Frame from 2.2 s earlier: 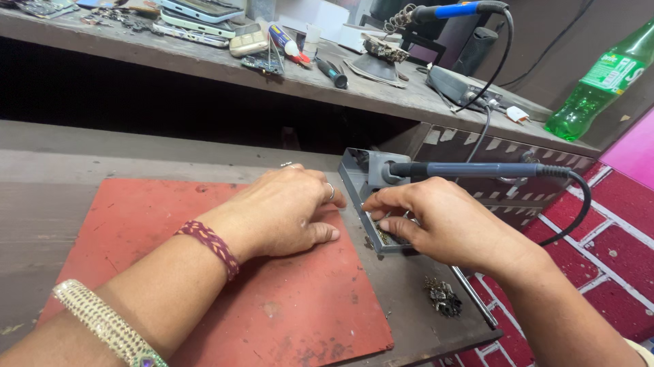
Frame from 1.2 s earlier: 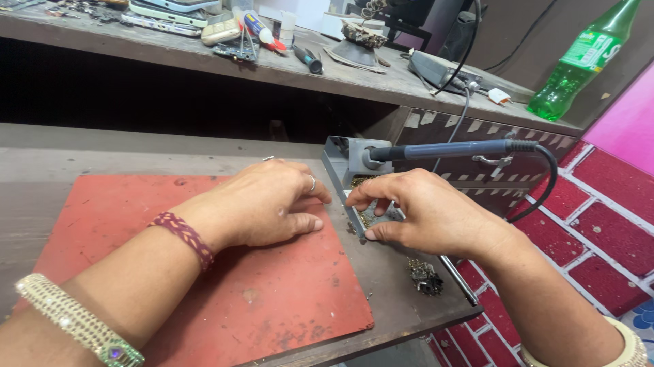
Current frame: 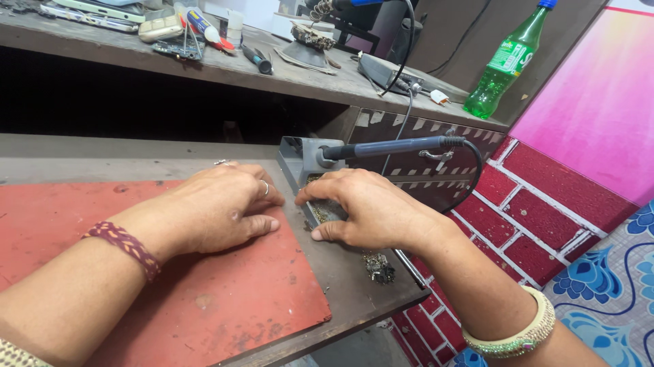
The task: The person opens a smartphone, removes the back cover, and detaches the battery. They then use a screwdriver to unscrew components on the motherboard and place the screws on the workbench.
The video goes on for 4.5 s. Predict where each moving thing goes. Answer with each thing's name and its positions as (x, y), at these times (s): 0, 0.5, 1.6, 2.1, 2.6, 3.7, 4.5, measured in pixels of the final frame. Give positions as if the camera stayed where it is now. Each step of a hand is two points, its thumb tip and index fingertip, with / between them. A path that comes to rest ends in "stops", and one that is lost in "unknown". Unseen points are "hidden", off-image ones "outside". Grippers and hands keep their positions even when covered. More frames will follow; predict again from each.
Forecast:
red rubber work mat: (169, 270) (169, 270) (169, 270) (169, 270) (169, 270) (148, 277) (118, 265)
left hand: (275, 228)/(284, 199) (276, 225)/(285, 198) (274, 226)/(286, 198) (247, 210)/(255, 191) (221, 225)/(224, 188) (166, 219)/(155, 199) (154, 177)/(147, 175)
right hand: (317, 240)/(301, 200) (316, 238)/(303, 200) (308, 232)/(302, 198) (277, 217)/(267, 196) (257, 206)/(241, 189) (236, 223)/(216, 184) (231, 194)/(227, 176)

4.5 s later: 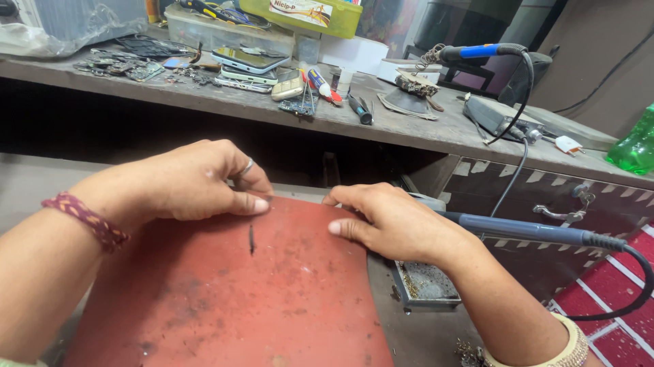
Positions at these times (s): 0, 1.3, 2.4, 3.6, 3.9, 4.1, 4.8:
red rubber work mat: (240, 291) (243, 313) (237, 310) (182, 299) (221, 318) (230, 331) (236, 328)
left hand: (271, 209)/(265, 205) (320, 286)/(311, 227) (194, 252)/(198, 188) (99, 181)/(107, 158) (151, 235)/(126, 174) (160, 258)/(151, 204) (179, 298)/(178, 206)
right hand: (332, 230)/(329, 211) (330, 254)/(315, 223) (333, 208)/(336, 199) (322, 164)/(323, 155) (324, 217)/(329, 207) (331, 244)/(332, 222) (317, 276)/(314, 232)

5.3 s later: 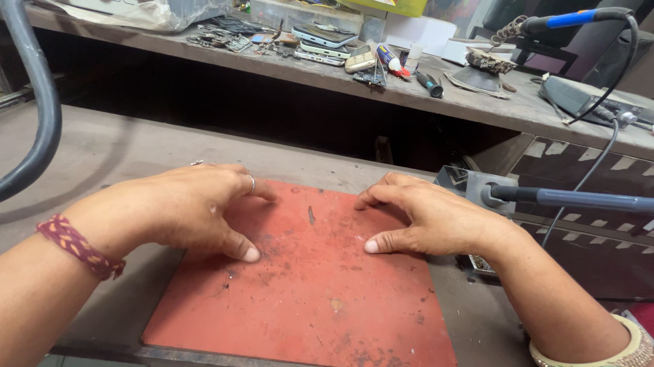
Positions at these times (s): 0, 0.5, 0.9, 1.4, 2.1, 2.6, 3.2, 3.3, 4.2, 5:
left hand: (253, 264)/(268, 198) (287, 267)/(290, 201) (289, 263)/(296, 199) (285, 138)/(286, 96) (248, 117)/(259, 90) (272, 61)/(278, 56) (315, 0)/outside outside (330, 17)/outside (329, 27)/(311, 9)
right hand: (366, 253)/(356, 204) (352, 259)/(345, 210) (348, 252)/(337, 208) (384, 99)/(386, 91) (335, 88)/(325, 67) (361, 56)/(348, 54) (412, 22)/(379, 13) (405, 19)/(374, 13) (350, 28)/(344, 25) (343, 29)/(342, 28)

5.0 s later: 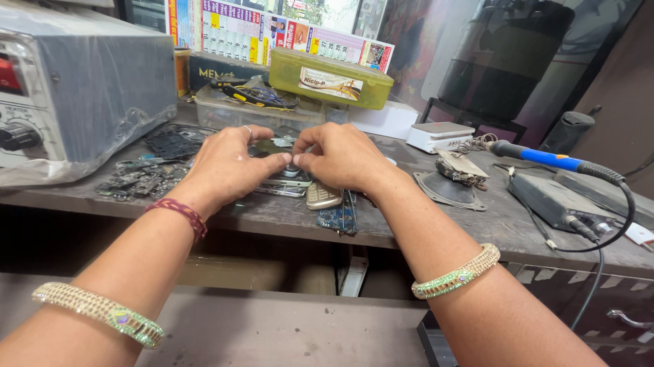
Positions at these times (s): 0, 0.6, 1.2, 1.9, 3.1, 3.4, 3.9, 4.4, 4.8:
smartphone with black screen: (274, 153) (273, 151) (281, 158) (274, 156) (202, 124) (183, 126) (182, 136) (205, 149) (247, 151)
black plastic board shield with pale film: (283, 143) (282, 140) (288, 144) (291, 146) (283, 141) (262, 139) (262, 151) (324, 171) (385, 181)
left hand: (284, 162)/(265, 135) (266, 147)/(252, 126) (266, 156)/(265, 129) (254, 139)/(251, 111) (162, 118)/(166, 85) (134, 123)/(145, 88) (131, 128)/(147, 100) (145, 140)/(154, 109) (197, 139)/(199, 113)
right hand: (300, 162)/(300, 156) (299, 157)/(301, 156) (319, 152)/(308, 154) (297, 151)/(303, 130) (286, 147)/(284, 128) (260, 140)/(266, 137) (265, 141)/(265, 141) (330, 155)/(333, 152) (380, 163)/(370, 159)

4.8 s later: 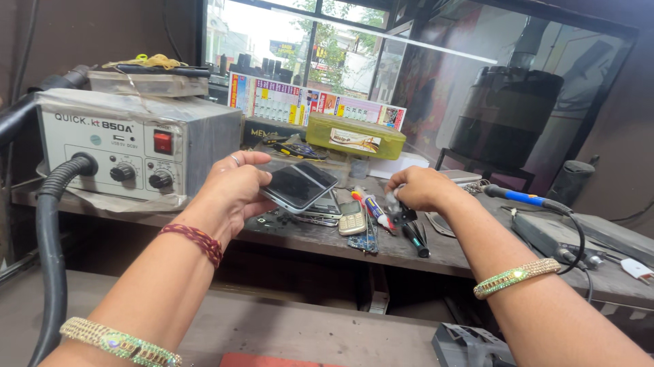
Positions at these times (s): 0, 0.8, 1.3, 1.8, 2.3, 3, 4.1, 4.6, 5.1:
smartphone with black screen: (297, 186) (305, 186) (319, 191) (331, 185) (321, 234) (305, 350) (310, 359) stops
black plastic board shield with pale film: (401, 210) (409, 224) (416, 231) stops
left hand: (267, 177)/(267, 159) (276, 177)/(277, 159) (292, 188)/(300, 171) (310, 204)/(305, 172) (300, 239)/(312, 222) (311, 334)/(327, 342) (321, 346)/(329, 336) (320, 345)/(326, 338) (330, 344)/(335, 338)
right hand: (396, 197)/(389, 194) (405, 210)/(405, 203) (388, 183)/(391, 186) (352, 188)/(355, 176) (335, 230)/(332, 213) (313, 365)/(309, 306) outside/(295, 327) outside/(288, 336) outside/(298, 338)

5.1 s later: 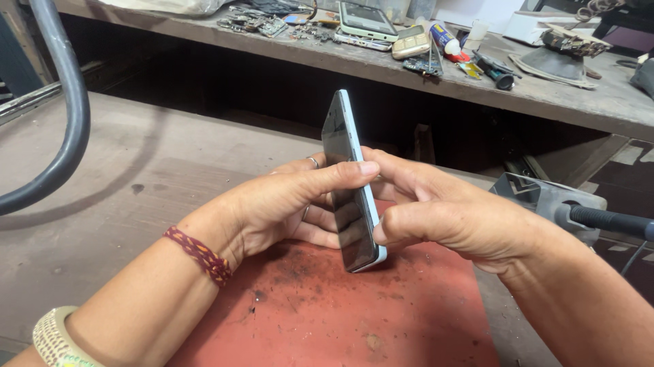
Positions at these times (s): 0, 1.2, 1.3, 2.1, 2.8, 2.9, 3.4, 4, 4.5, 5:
smartphone with black screen: (349, 181) (340, 181) (330, 182) (295, 174) (296, 180) (295, 181) (297, 179) (296, 178) (301, 184) (303, 185)
light blue phone back cover: (364, 180) (376, 186) (377, 186) (393, 190) (412, 211) (408, 214) (403, 194) (399, 176) (371, 155) (371, 155)
left hand: (376, 158)/(375, 176) (348, 161)/(369, 182) (335, 150)/(361, 176) (274, 91)/(332, 139) (278, 95)/(327, 146) (274, 98)/(328, 146) (269, 91)/(328, 144) (264, 91)/(324, 143) (273, 98)/(347, 153) (281, 98)/(350, 149)
right hand: (388, 230)/(334, 167) (400, 200)/(358, 162) (406, 203)/(363, 164) (420, 174)/(404, 141) (437, 188)/(409, 157) (435, 181)/(413, 151) (407, 223)/(384, 151) (409, 208)/(377, 147) (347, 185)/(331, 116) (363, 154)/(344, 114)

